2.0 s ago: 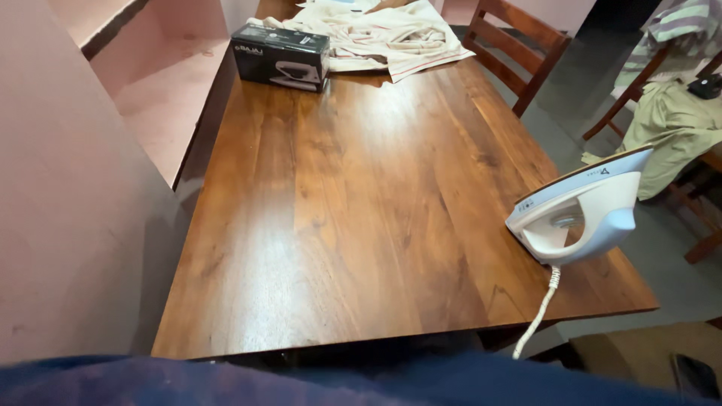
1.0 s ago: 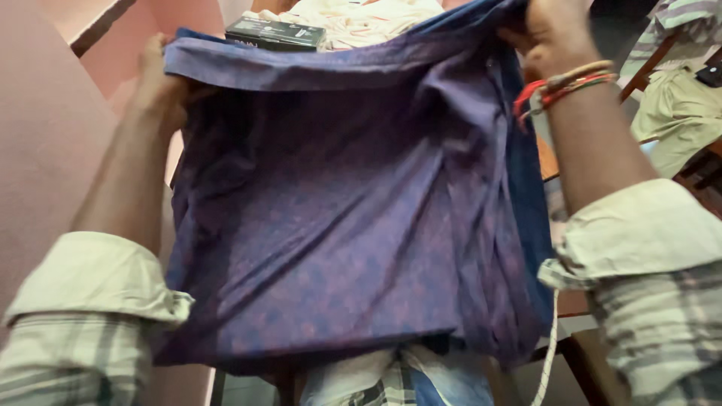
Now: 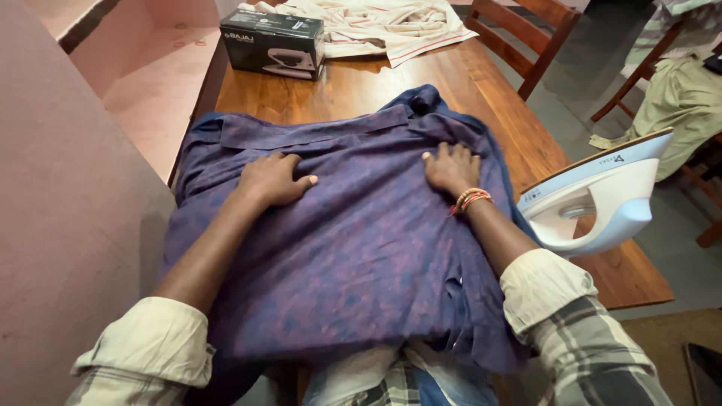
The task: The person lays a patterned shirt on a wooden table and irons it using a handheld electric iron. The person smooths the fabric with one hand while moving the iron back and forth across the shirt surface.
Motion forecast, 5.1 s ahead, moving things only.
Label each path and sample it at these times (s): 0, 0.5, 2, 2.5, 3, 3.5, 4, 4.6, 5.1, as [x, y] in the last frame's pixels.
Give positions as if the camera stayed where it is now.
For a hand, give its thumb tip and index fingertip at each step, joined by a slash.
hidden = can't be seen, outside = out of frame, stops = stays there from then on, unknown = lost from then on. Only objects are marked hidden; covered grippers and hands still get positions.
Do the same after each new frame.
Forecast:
purple patterned shirt: [344, 237] [351, 234] [357, 232] [357, 232] [357, 232] [378, 215] [396, 216] [367, 224] [389, 219]
white and light blue electric iron: [594, 201] [594, 201] [673, 196] [453, 236] [338, 253] [434, 201] stops
left hand: [317, 181]/[297, 157] [322, 180]/[297, 144] [329, 171]/[320, 147] [316, 140]/[310, 130] [298, 133]/[305, 122] [291, 139]/[276, 138] [293, 153]/[271, 139] [302, 154]/[293, 149] [309, 159]/[282, 140]
right hand: [426, 154]/[445, 144] [426, 152]/[438, 143] [670, 209]/[678, 201] [504, 214]/[480, 226] [328, 212]/[324, 228] [402, 158]/[408, 153] [438, 154]/[454, 138] [477, 143]/[489, 121] [504, 153]/[516, 140]

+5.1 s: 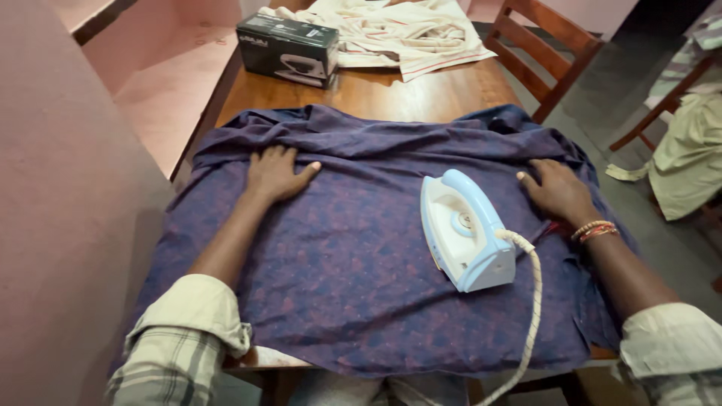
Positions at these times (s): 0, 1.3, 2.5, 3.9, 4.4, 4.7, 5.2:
purple patterned shirt: [395, 239] [374, 243] stops
white and light blue electric iron: [465, 232] [465, 232] [335, 320] [351, 291] [372, 313] [384, 293] [402, 284]
left hand: [318, 168]/[292, 147] [308, 200]/[290, 172] [298, 156]/[290, 160] [302, 181]/[286, 159] [298, 182]/[283, 156] stops
right hand: [519, 178]/[532, 165] [506, 222]/[497, 195] [349, 281]/[326, 249] [361, 260]/[345, 230] [390, 287]/[371, 254] [400, 265]/[382, 236] [421, 257]/[408, 228]

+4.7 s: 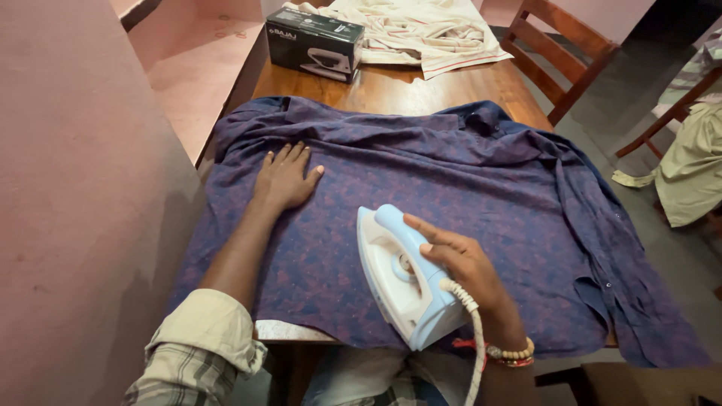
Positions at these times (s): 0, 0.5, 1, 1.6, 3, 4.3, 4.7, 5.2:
white and light blue electric iron: [408, 276] [425, 269] [449, 280] [466, 273] [510, 274] [522, 250] stops
left hand: [321, 170]/[305, 145] [321, 171]/[305, 144] [321, 172]/[305, 146] [321, 173]/[305, 146] [320, 174]/[304, 148] [318, 167]/[301, 141] [316, 164]/[299, 140] [308, 153]/[296, 137]
right hand: [424, 251]/[406, 223] [444, 244]/[430, 217] [470, 255]/[455, 227] [492, 246]/[477, 220] [544, 248]/[526, 225] [518, 193]/[519, 173] [513, 185]/[513, 166] [568, 200]/[554, 196]

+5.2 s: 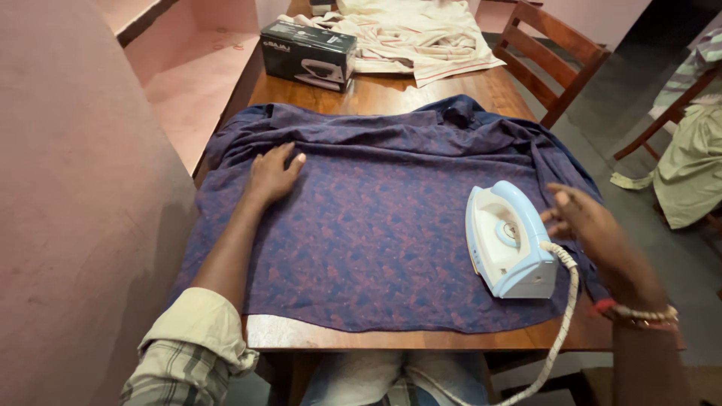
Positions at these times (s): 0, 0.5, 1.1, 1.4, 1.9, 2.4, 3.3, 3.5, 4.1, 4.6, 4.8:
white and light blue electric iron: [509, 240] [502, 242] [317, 288] [292, 281] [312, 263] [337, 261] [384, 264] [396, 269] [421, 283] [445, 285] [454, 284]
left hand: [302, 156]/[291, 141] [285, 137]/[285, 139] [267, 120]/[282, 128] [261, 123]/[281, 129] [304, 152]/[296, 143] [313, 175]/[298, 164] [311, 174]/[297, 154] stops
right hand: [559, 193]/[546, 190] [527, 218]/[515, 198] [332, 262]/[315, 227] [299, 257]/[289, 223] [319, 240]/[311, 204] [350, 238]/[339, 204] [406, 242]/[394, 210] [420, 247]/[407, 215] [449, 262]/[437, 228] [477, 266]/[464, 232] [485, 265]/[472, 232]

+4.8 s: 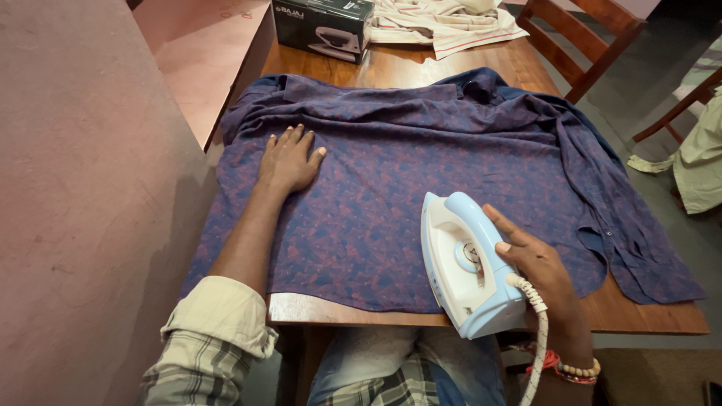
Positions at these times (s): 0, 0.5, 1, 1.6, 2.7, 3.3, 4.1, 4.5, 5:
white and light blue electric iron: [470, 265] [489, 259] [509, 252] [546, 255] [519, 243] [333, 249] [373, 219] [400, 219] [438, 207]
left hand: [323, 150]/[309, 130] [323, 151]/[309, 130] [322, 151]/[309, 131] [322, 152]/[309, 131] [322, 152]/[309, 131] [302, 144]/[303, 129] stops
right hand: [502, 247]/[488, 213] [525, 239]/[509, 209] [548, 232]/[534, 206] [589, 236]/[575, 211] [560, 225]/[549, 196] [338, 225]/[328, 191] [385, 193]/[377, 167] [417, 193]/[409, 169] [459, 180]/[450, 158]

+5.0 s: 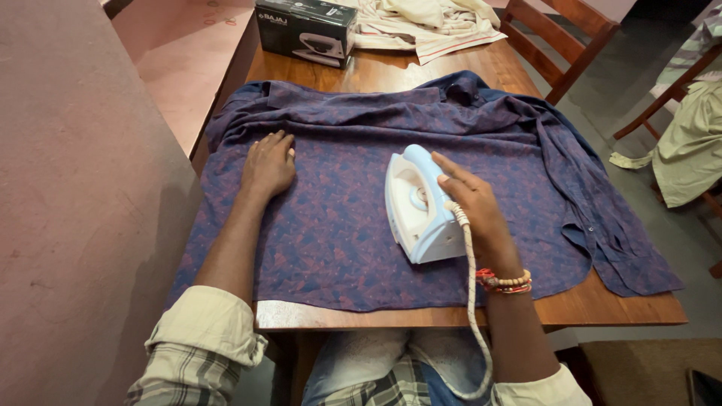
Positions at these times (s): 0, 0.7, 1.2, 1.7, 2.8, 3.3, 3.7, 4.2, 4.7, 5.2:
white and light blue electric iron: [422, 206] [462, 211] [490, 215] [520, 214] [540, 230] [357, 273] [309, 282] [332, 263] [372, 263] [409, 264]
right hand: [440, 179]/[432, 159] [490, 187]/[481, 168] [520, 190]/[511, 171] [555, 189]/[547, 170] [578, 212]/[569, 190] [385, 253]/[369, 217] [322, 262]/[308, 223] [347, 242]/[335, 210] [394, 243]/[381, 212] [436, 246]/[421, 216]

